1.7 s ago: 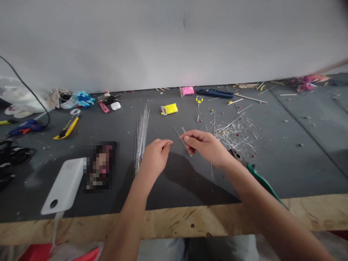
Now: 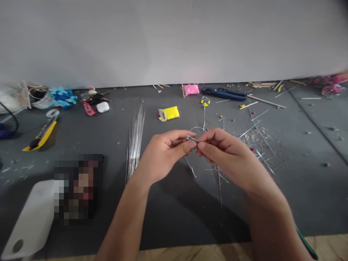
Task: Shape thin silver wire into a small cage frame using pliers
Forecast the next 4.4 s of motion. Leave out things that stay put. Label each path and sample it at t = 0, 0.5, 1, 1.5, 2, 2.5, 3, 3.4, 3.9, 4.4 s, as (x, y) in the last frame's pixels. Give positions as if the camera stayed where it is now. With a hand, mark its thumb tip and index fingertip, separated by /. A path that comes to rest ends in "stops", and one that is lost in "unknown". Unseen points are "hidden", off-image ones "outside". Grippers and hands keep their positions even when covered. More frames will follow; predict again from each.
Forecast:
round silver wire frame: (198, 138) (199, 134) (201, 136) (196, 131) (205, 130) (206, 133) (204, 132) (201, 131) stops
short straight silver wire: (199, 143) (203, 138) (210, 136) (221, 134) (225, 129) (221, 128) (215, 128) (207, 131) (201, 132) (200, 132)
left hand: (196, 143)/(197, 136) (190, 132)/(196, 131) (197, 137)/(203, 136) (188, 129)/(200, 127) (192, 130)/(206, 127) (200, 137)/(202, 125) (201, 136)/(205, 127) (192, 129)/(202, 128) (190, 129)/(199, 128) (190, 129)/(200, 130)
right hand: (199, 144)/(198, 148) (203, 141)/(203, 142) (202, 142)/(205, 141) (214, 142)/(222, 130) (223, 130)/(224, 130) (222, 128)/(221, 127) (218, 129)/(217, 124) (220, 128)/(211, 129) (215, 130)/(209, 131) (212, 132)/(208, 132)

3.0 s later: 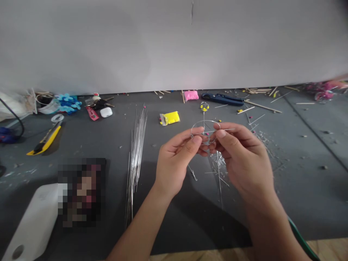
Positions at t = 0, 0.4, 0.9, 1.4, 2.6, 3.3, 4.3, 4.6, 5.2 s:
round silver wire frame: (204, 135) (202, 134) (201, 134) (201, 133) (200, 133) (199, 134) (199, 134) stops
short straight silver wire: (214, 131) (208, 134) (202, 135) (201, 135) (200, 135) (199, 135) (198, 137) stops
left hand: (202, 138)/(205, 131) (193, 133)/(202, 131) (191, 132)/(200, 131) (192, 132)/(201, 134) (189, 131)/(202, 131) (185, 129)/(198, 131) (189, 132)/(201, 134) (187, 131)/(199, 134) (186, 129)/(198, 134)
right hand: (218, 132)/(216, 128) (219, 131)/(211, 132) (215, 133)/(209, 135) (211, 135)/(208, 135) (210, 134)/(207, 134) (212, 135)/(209, 138) (208, 138)/(208, 142) (210, 140)/(207, 144) (211, 140)/(209, 146)

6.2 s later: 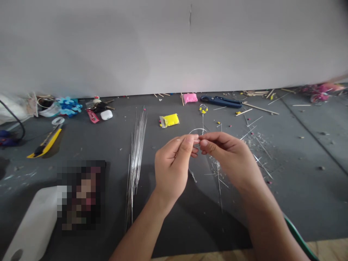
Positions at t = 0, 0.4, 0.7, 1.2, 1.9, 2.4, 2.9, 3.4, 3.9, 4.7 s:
short straight silver wire: (196, 141) (194, 141) (193, 141) (192, 141) stops
left hand: (193, 138)/(201, 138) (193, 138)/(201, 138) (191, 137)/(198, 139) (188, 135)/(197, 137) (186, 136)/(197, 136) (187, 136)/(197, 137) (186, 131)/(195, 134) (185, 131)/(196, 135) (185, 131)/(198, 134) (182, 137)/(192, 131)
right hand: (199, 141)/(198, 140) (199, 141)/(198, 140) (200, 142)/(198, 143) (201, 141)/(201, 139) (202, 138)/(200, 135) (205, 136)/(203, 135) (205, 136)/(201, 133) (204, 140)/(204, 136) (207, 139)/(206, 140) (202, 143)/(204, 149)

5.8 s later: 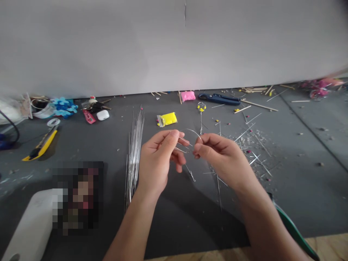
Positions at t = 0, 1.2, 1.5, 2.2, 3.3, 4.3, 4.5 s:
round silver wire frame: (189, 141) (193, 137) (193, 137) (191, 138) (195, 143) (197, 141) (198, 141)
short straight silver wire: (183, 141) (186, 137) (186, 137) (188, 139) (192, 141) (195, 140) (196, 141)
left hand: (179, 132)/(184, 136) (181, 135)/(181, 129) (177, 133)/(182, 132) (178, 134)/(186, 133) (180, 132)/(192, 134) (186, 135)/(197, 136) (186, 135)/(198, 136)
right hand: (194, 145)/(196, 152) (198, 142)/(198, 152) (198, 142)/(199, 151) (199, 141)/(199, 146) (208, 143)/(204, 141) (209, 141)/(205, 138) (215, 137)/(208, 139)

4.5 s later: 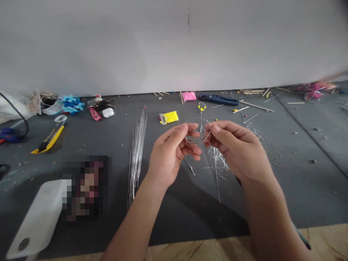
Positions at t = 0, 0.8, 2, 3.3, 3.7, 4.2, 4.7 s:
left hand: (188, 125)/(198, 127) (198, 133)/(199, 125) (187, 125)/(195, 125) (188, 125)/(195, 126) (189, 125)/(196, 127) (189, 126)/(197, 127) (191, 135)/(197, 128)
right hand: (213, 127)/(207, 129) (212, 131)/(209, 135) (210, 130)/(207, 136) (209, 130)/(207, 135) (212, 129)/(209, 133) (213, 129)/(211, 136) (215, 130)/(212, 138)

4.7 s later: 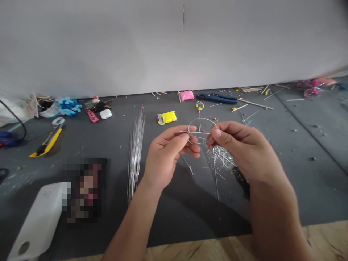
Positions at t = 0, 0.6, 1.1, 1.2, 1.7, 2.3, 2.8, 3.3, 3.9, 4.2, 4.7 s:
left hand: (188, 136)/(195, 129) (190, 133)/(195, 130) (184, 132)/(190, 131) (184, 132)/(190, 132) (182, 132)/(187, 133) (183, 133)/(191, 131) (182, 132)/(190, 131) (185, 126)/(187, 130) (183, 130)/(184, 133) stops
right hand: (212, 130)/(210, 138) (210, 130)/(209, 139) (205, 133)/(205, 142) (205, 133)/(205, 142) (204, 134)/(203, 142) (207, 130)/(207, 140) (207, 131)/(207, 140) (206, 131)/(207, 142) (208, 130)/(206, 137) (211, 129)/(206, 133) (208, 130)/(205, 133)

